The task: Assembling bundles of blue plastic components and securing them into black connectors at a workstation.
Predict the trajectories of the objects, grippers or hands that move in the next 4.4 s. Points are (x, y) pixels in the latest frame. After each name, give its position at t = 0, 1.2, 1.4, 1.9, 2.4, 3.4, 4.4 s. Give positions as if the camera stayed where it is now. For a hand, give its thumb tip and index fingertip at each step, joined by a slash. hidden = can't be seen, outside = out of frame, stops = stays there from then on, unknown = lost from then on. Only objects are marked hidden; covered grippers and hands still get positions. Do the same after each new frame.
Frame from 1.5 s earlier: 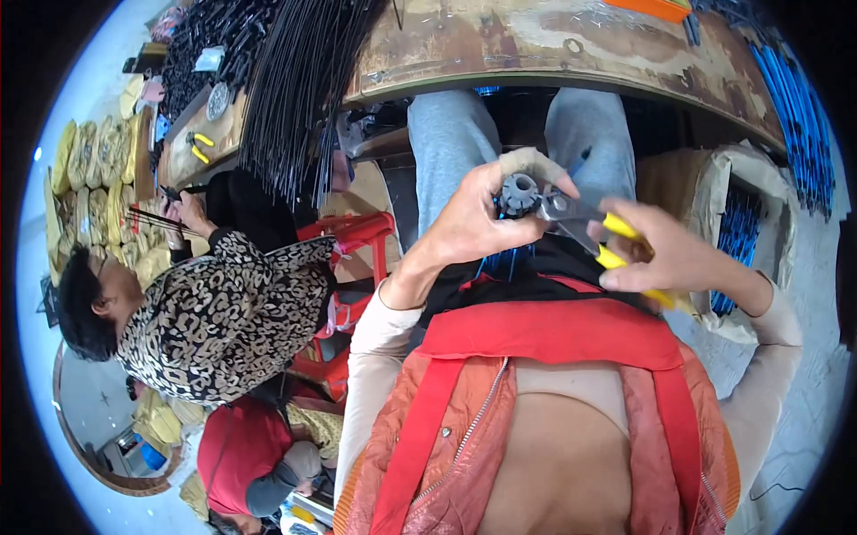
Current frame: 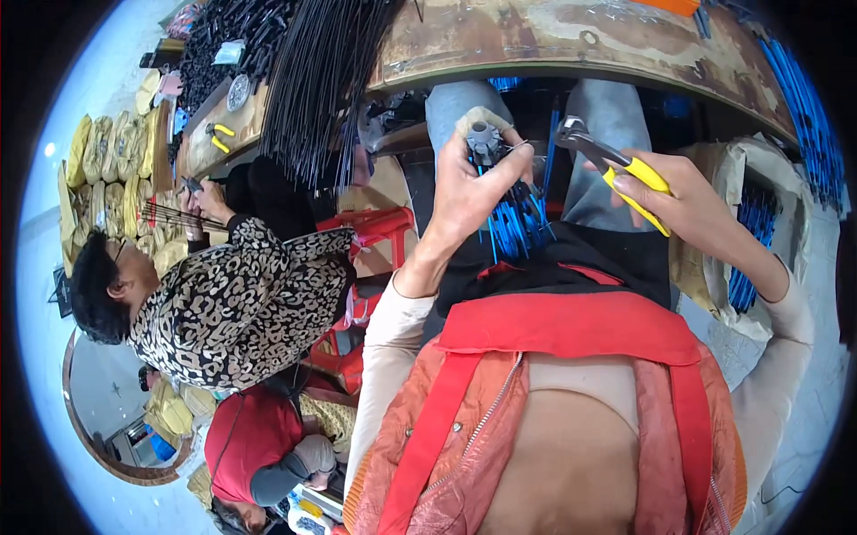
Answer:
yellow-handled pliers: (613, 167) (613, 201) (619, 181) (620, 197) (615, 197) (607, 216) (661, 46)
blue umbrella rib assembly with grey hub: (506, 194) (532, 211) (534, 202) (533, 203) (520, 205) (520, 216) (467, 156)
left hand: (534, 158)/(520, 142) (580, 228)/(580, 163) (588, 212)/(581, 157) (584, 223)/(583, 169) (571, 223)/(570, 163) (564, 226)/(548, 189) (265, 123)/(302, 103)
right hand: (615, 184)/(600, 174) (634, 218)/(632, 165) (647, 203)/(622, 145) (646, 236)/(645, 194) (647, 211)/(649, 194) (613, 232)/(627, 253) (640, 96)/(634, 43)

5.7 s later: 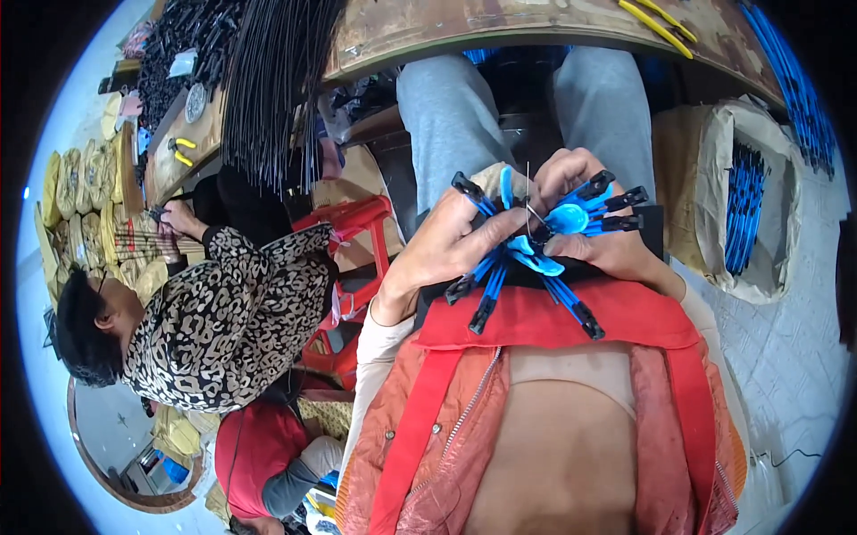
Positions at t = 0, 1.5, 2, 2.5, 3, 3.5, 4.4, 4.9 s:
blue umbrella rib assembly with grey hub: (536, 241) (543, 201) (521, 165) (530, 179) (532, 197) (542, 223) (547, 223) (546, 229)
grey plastic umbrella runner: hidden hidden hidden outside (591, 27) (540, 192) (549, 193) (552, 208)
left hand: (523, 217)/(525, 207) (540, 210)/(538, 191) (498, 185)/(509, 157) (513, 204)/(516, 181) (525, 222)/(524, 197) (536, 242)/(537, 211) (538, 235)/(540, 205) (540, 238)/(529, 203)
right hand: (541, 254)/(548, 194) (566, 200)/(551, 182) (609, 180)/(578, 119) outside (622, 19)/(601, 9) (539, 175)/(541, 180) (555, 160)/(545, 165) (552, 199)/(546, 190)

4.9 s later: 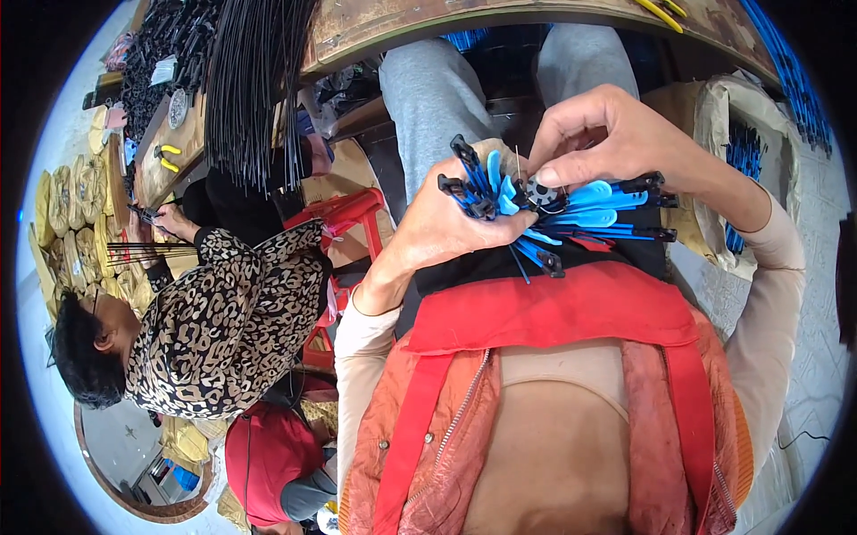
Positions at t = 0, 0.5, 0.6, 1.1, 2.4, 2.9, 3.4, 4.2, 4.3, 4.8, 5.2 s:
yellow-handled pliers: (656, 9) (656, 9) (656, 9) (656, 9) (656, 9) (656, 9) (656, 9) (656, 9) (656, 9) (656, 9) outside
blue umbrella rib assembly with grey hub: (538, 217) (508, 184) (503, 178) (531, 225) (560, 231) (522, 134) (531, 139) (534, 176) (535, 176) (533, 184) (484, 162)
grey plastic umbrella runner: (544, 194) (501, 168) (500, 161) (534, 213) (551, 225) (541, 175) (528, 127) (525, 174) (526, 174) (516, 181) (473, 165)
left hand: (533, 226)/(519, 191) (509, 199)/(500, 170) (509, 191)/(496, 161) (476, 225)/(499, 197) (522, 232)/(522, 164) (515, 171)/(482, 130) (543, 155)/(502, 114) (543, 198)/(521, 165) (536, 193)/(521, 165) (525, 200)/(524, 178) (508, 159)/(482, 136)
right hand: (543, 183)/(536, 175) (576, 154)/(498, 126) (540, 185)/(501, 127) (542, 245)/(535, 205) (566, 249)/(532, 170) (516, 121)/(524, 83) (549, 162)/(544, 88) (536, 190)/(533, 184) (535, 192)/(532, 187) (533, 199)/(530, 192) (627, 30)/(632, 11)

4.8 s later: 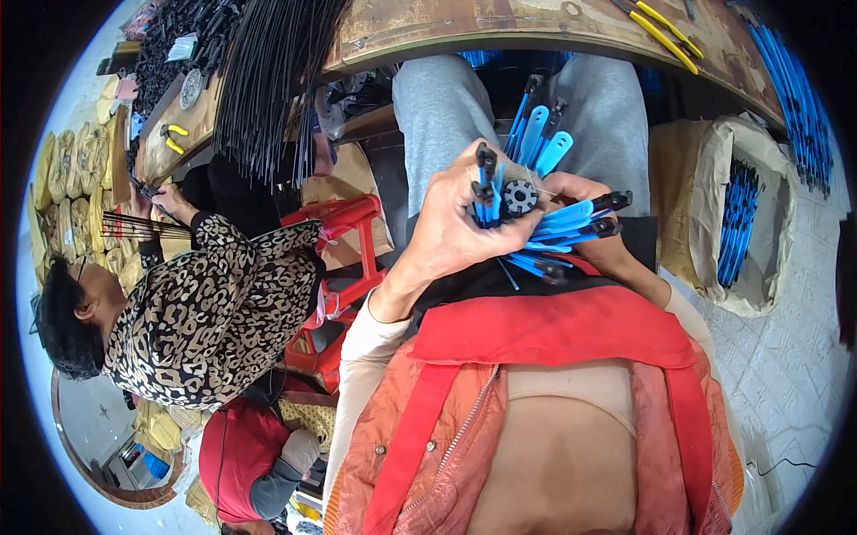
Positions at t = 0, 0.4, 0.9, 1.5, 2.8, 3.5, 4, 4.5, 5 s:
yellow-handled pliers: (657, 28) (649, 8) (651, 93) (585, 209) (584, 242) (556, 173) (557, 203) (564, 221) (566, 218)
blue umbrella rib assembly with grey hub: (536, 201) (491, 175) (487, 184) (498, 206) (516, 218) (487, 183) (484, 196) (483, 200) (488, 213)
grey plastic umbrella runner: (520, 197) (480, 176) (469, 178) (483, 198) (503, 211) (475, 169) (471, 187) (473, 190) (474, 202)
left hand: (527, 215)/(528, 194) (515, 174)/(492, 149) (518, 178)/(509, 151) (535, 228)/(511, 186) (537, 251)/(522, 191) (514, 201)/(494, 152) (504, 217)/(496, 167) (512, 229)/(507, 178) (511, 242)/(504, 199)
right hand: (534, 216)/(531, 208) (639, 61)/(646, 43) (638, 93)/(620, 98) (586, 228)/(568, 201) (593, 279)/(580, 221) (589, 204)/(570, 154) (570, 218)/(572, 207) (577, 266)/(566, 222) (567, 244)/(574, 224)

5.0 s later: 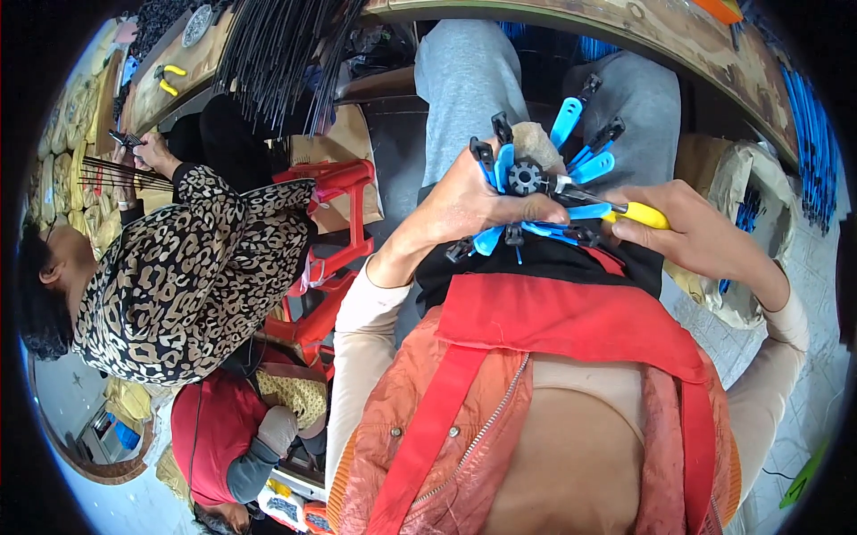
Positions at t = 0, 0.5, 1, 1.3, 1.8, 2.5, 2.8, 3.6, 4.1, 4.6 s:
yellow-handled pliers: (609, 209) (595, 207) (616, 210) (582, 167) (683, 30) stops
blue umbrella rib assembly with grey hub: (538, 190) (529, 180) (543, 197) (499, 152) (526, 59) hidden hidden hidden hidden hidden
grey plastic umbrella runner: (525, 177) (519, 174) (529, 187) (492, 143) hidden hidden hidden hidden hidden hidden
bunch of loose blue ribs: hidden hidden hidden hidden hidden hidden hidden hidden (765, 265) (771, 212)
left hand: (559, 223)/(556, 179) (554, 216)/(544, 177) (557, 235)/(551, 201) (527, 162)/(519, 123) outside (731, 108)/(726, 98) (742, 159)/(741, 150) (700, 232)/(719, 236) (735, 192)/(746, 179) (792, 194)/(790, 185)
right hand: (614, 234)/(614, 216) (592, 227)/(601, 227) (617, 233)/(640, 234) (596, 197)/(607, 169) (648, 60)/(652, 11) unknown

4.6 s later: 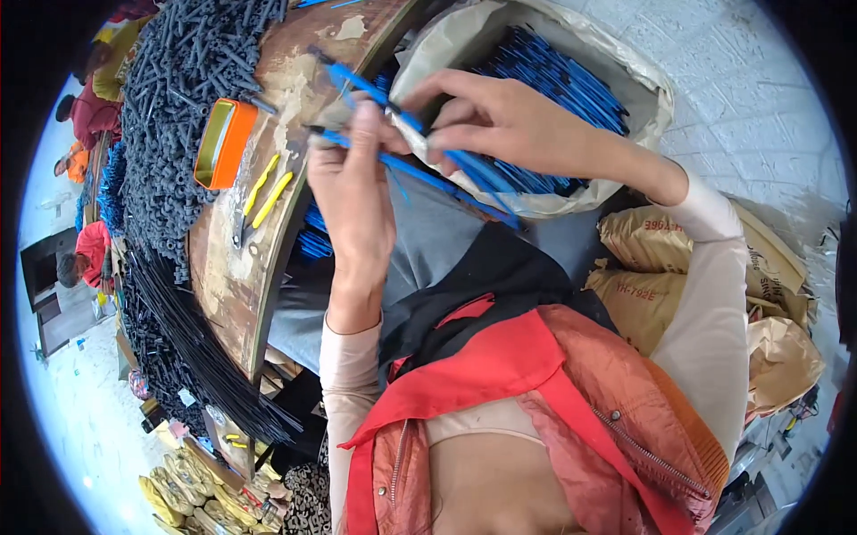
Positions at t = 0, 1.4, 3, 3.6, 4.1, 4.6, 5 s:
bunch of loose blue ribs: (408, 150) (370, 128) (339, 156) (296, 240) (328, 164) (339, 169) (330, 184)
blue folding rib with black joints: hidden hidden hidden hidden (515, 83) (579, 39) (421, 134)
left hand: (367, 113)/(367, 103) (359, 112)/(363, 107) (324, 103)/(325, 80) (295, 263)/(296, 236) (328, 130)/(335, 117) (326, 131)/(340, 117) (321, 148)/(325, 129)
right hand: (454, 130)/(435, 112) (439, 144)/(442, 137) (472, 74)/(464, 65) (496, 122)/(501, 116) (524, 88)/(533, 78) outside (396, 99)/(403, 101)

